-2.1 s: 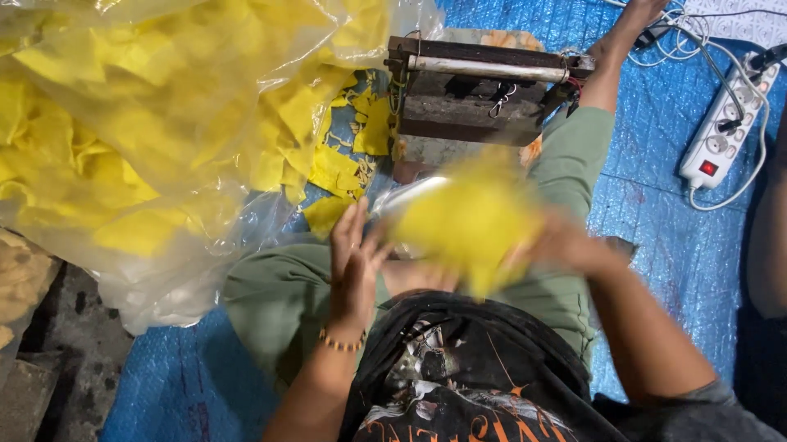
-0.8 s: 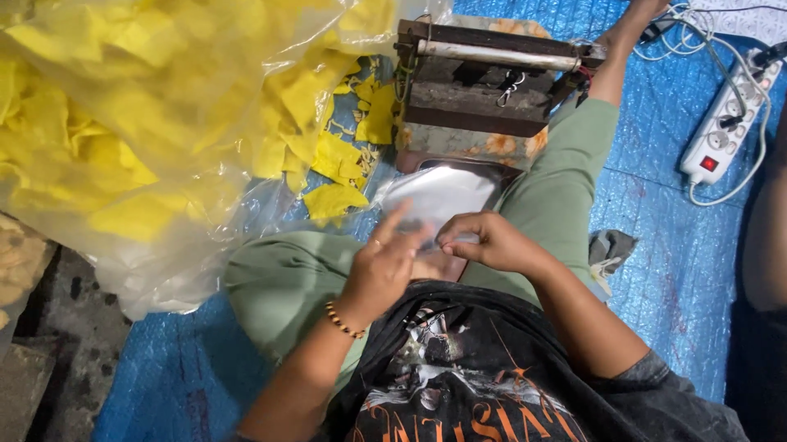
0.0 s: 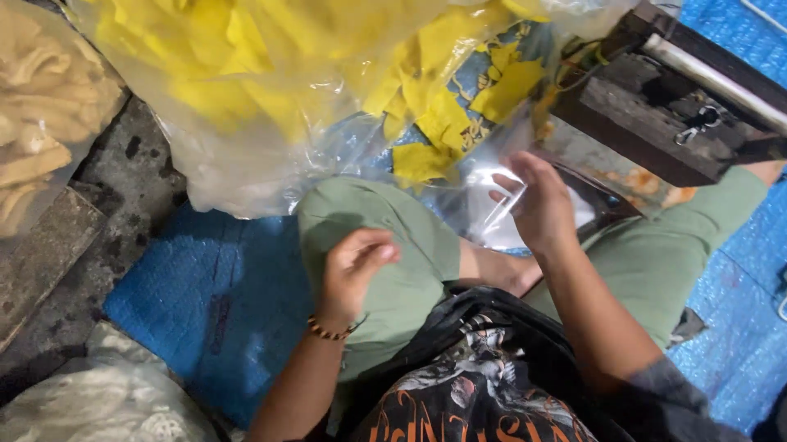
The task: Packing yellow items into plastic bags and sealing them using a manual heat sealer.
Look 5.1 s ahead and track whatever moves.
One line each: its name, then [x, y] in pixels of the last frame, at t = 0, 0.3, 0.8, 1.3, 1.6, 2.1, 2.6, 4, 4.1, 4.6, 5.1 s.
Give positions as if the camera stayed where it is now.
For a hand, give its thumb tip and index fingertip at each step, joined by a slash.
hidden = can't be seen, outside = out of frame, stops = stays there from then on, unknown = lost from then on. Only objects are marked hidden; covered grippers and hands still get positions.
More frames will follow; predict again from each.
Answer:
small clear plastic bag: [498, 166] [371, 250] [365, 245] [400, 235] [427, 212] [503, 261] [516, 283] [433, 281] [431, 273] [432, 260] [445, 283]
long yellow cracker sheet: [445, 120] [445, 120] [447, 106] [469, 91] [511, 135] [518, 257] [508, 270] [424, 283] [427, 276] [427, 267] [442, 286]
yellow cracker sheet: [508, 91] [508, 91] [508, 91] [508, 91] [508, 91] [508, 91] [508, 91] [508, 91] [508, 91] [467, 98] [493, 180]
left hand: [392, 250]/[388, 235] [342, 258]/[335, 249] [329, 237]/[335, 223] [335, 218]/[337, 223] [409, 213]/[420, 200] [476, 248]/[500, 218] [478, 254]/[505, 245] [408, 270]/[409, 273] [406, 254]/[412, 247] [400, 240]/[420, 235] [425, 265]/[438, 258]
right hand: [536, 163]/[523, 158] [432, 150]/[448, 118] [458, 141]/[454, 106] [494, 114]/[490, 95] [581, 152]/[577, 132] [571, 295]/[549, 272] [545, 278]/[537, 253] [488, 114]/[487, 106] [486, 97]/[506, 87] [491, 105]/[487, 93] [535, 202]/[521, 182]

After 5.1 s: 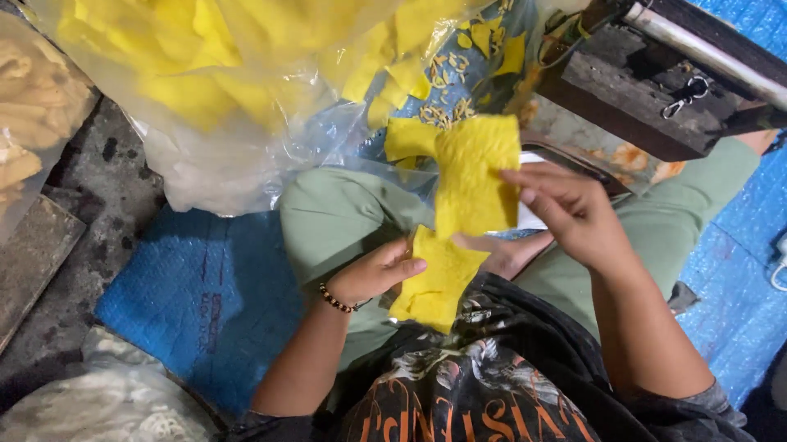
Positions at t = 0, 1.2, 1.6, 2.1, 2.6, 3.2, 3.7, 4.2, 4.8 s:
small clear plastic bag: [438, 280] [460, 301] [507, 301] [529, 313] [531, 340] [572, 303] [557, 274] [568, 259] [645, 167]
long yellow cracker sheet: [435, 282] [446, 319] [469, 328] [513, 348] [515, 372] [549, 338] hidden hidden hidden
yellow cracker sheet: [477, 176] [491, 251] [539, 280] [539, 313] [542, 339] [576, 296] [554, 277] [560, 264] [634, 168]
left hand: [415, 263]/[429, 255] [461, 274]/[457, 248] [477, 265]/[489, 244] [503, 287]/[505, 272] [533, 305]/[532, 285] [569, 281]/[583, 241] [544, 224]/[552, 218] [524, 225]/[542, 221] [628, 105]/[624, 113]
right hand: [521, 196]/[506, 176] [517, 309]/[511, 291] [589, 283]/[558, 247] [588, 295]/[587, 293] [574, 317]/[572, 309] [644, 284]/[634, 248] [616, 259]/[607, 260] [638, 270]/[629, 265] [751, 139]/[741, 132]

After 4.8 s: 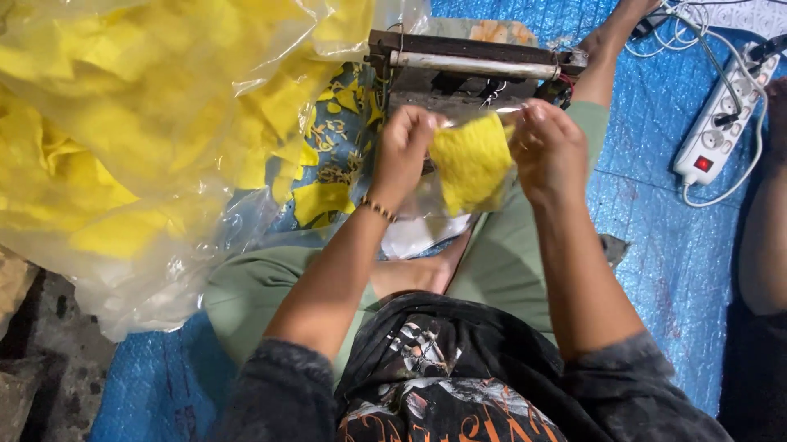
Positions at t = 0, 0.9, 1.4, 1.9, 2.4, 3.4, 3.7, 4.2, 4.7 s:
small clear plastic bag: [473, 157] [462, 135] [432, 241] [370, 275] [365, 298] hidden hidden hidden hidden
yellow cracker sheet: [471, 160] [461, 135] [432, 244] [370, 277] [368, 304] hidden hidden hidden hidden
small clear plastic bag: hidden hidden hidden hidden hidden hidden [418, 228] [401, 254] [291, 267]
left hand: [430, 119]/[435, 124] [417, 76]/[422, 76] [421, 207]/[427, 203] [288, 266]/[310, 210] [315, 275]/[316, 276] [413, 242]/[400, 218] [406, 237]/[418, 230] [392, 280]/[380, 257] [262, 287]/[254, 271]
right hand: [535, 108]/[531, 104] [529, 86]/[524, 87] [448, 207]/[439, 201] [413, 308]/[417, 239] [393, 337]/[391, 284] [497, 233]/[489, 219] [460, 237]/[459, 203] [438, 222]/[428, 223] [435, 201]/[442, 180]

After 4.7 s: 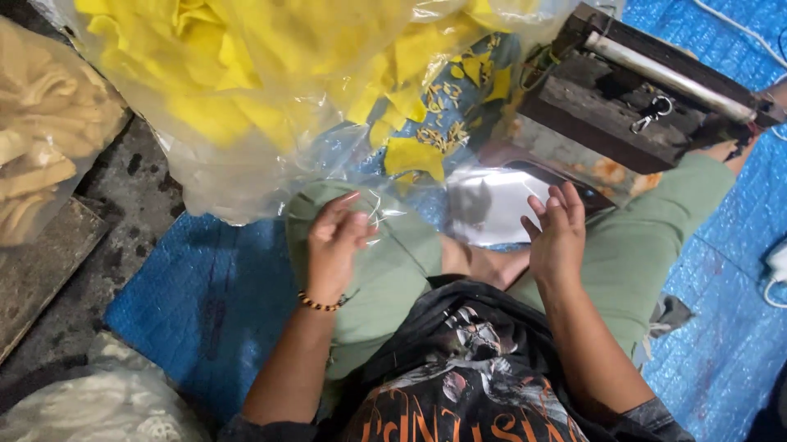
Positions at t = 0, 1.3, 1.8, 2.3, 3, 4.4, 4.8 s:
small clear plastic bag: [393, 209] [367, 184] [376, 200] [372, 201] [414, 217] [458, 295] [401, 304]
folded yellow cracker sheet: hidden hidden hidden hidden [459, 132] [453, 301] [403, 307]
large clear sack of yellow crackers: [240, 74] hidden [230, 56] [223, 70] stops
heap of yellow cracker sheets: hidden [375, 40] [385, 75] [392, 99] [393, 128] stops
left hand: [361, 216]/[357, 198] [347, 183]/[345, 182] [339, 196]/[340, 187] [343, 191]/[349, 189] [393, 192]/[404, 193] [469, 317]/[470, 227] [400, 316]/[416, 266]

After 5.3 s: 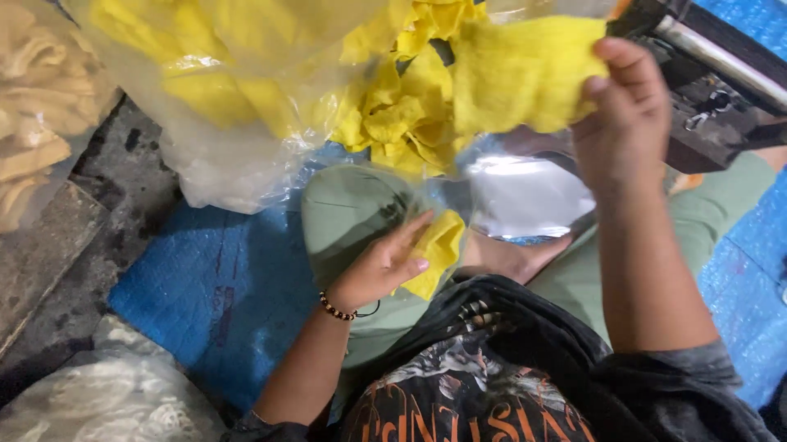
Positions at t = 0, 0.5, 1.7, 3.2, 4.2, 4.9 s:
small clear plastic bag: [433, 246] [479, 293] [542, 319] [547, 271] [618, 226] [658, 137]
folded yellow cracker sheet: [434, 253] [477, 295] [508, 359] hidden hidden hidden
yellow cracker sheet: [529, 76] [562, 203] [567, 304] [550, 280] [626, 228] [654, 146]
left hand: [423, 268]/[431, 214] [464, 291]/[483, 247] [522, 289]/[535, 251] [505, 231]/[517, 215] [579, 197]/[584, 195] [649, 56]/[644, 62]
right hand: [588, 93]/[596, 55] [613, 183]/[590, 163] [581, 274]/[584, 282] [605, 252]/[600, 244] [683, 247]/[684, 244] [763, 116]/[755, 118]

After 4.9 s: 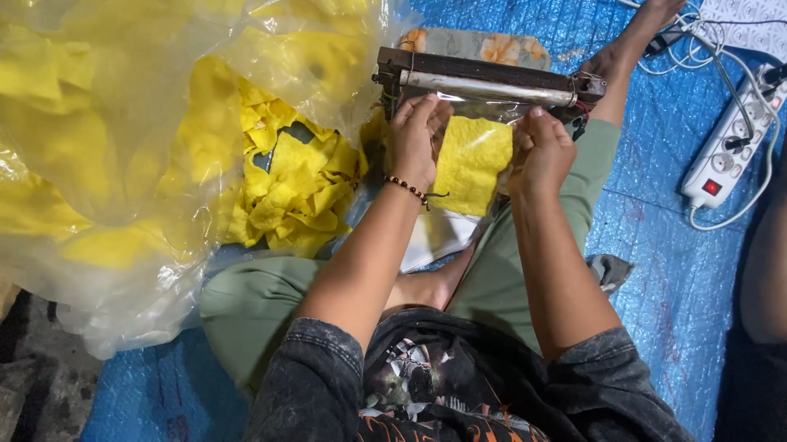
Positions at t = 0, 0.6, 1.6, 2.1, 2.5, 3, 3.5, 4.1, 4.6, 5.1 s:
small clear plastic bag: [475, 153] [470, 175] [400, 415] [384, 371] [640, 42] hidden hidden hidden hidden hidden
yellow cracker sheet: [472, 163] [465, 183] [402, 418] [384, 374] [640, 39] hidden hidden hidden hidden hidden
small clear plastic bag: hidden hidden hidden hidden hidden hidden [406, 234] [370, 360] [364, 207] [256, 364]
left hand: [432, 96]/[434, 99] [427, 127]/[432, 130] [368, 441]/[362, 428] [335, 371]/[347, 325] [285, 320]/[297, 288] [419, 253]/[410, 225] [398, 243]/[405, 224] [374, 342]/[385, 316] [336, 333]/[335, 322] [221, 375]/[194, 346]
right hand: [542, 111]/[539, 114] [537, 141]/[543, 129] outside/[409, 375] [410, 361]/[411, 328] [639, 142]/[649, 117] [600, 247]/[599, 235] [580, 323]/[581, 315] [484, 291]/[477, 240] [370, 232]/[378, 240] [347, 195]/[361, 168]

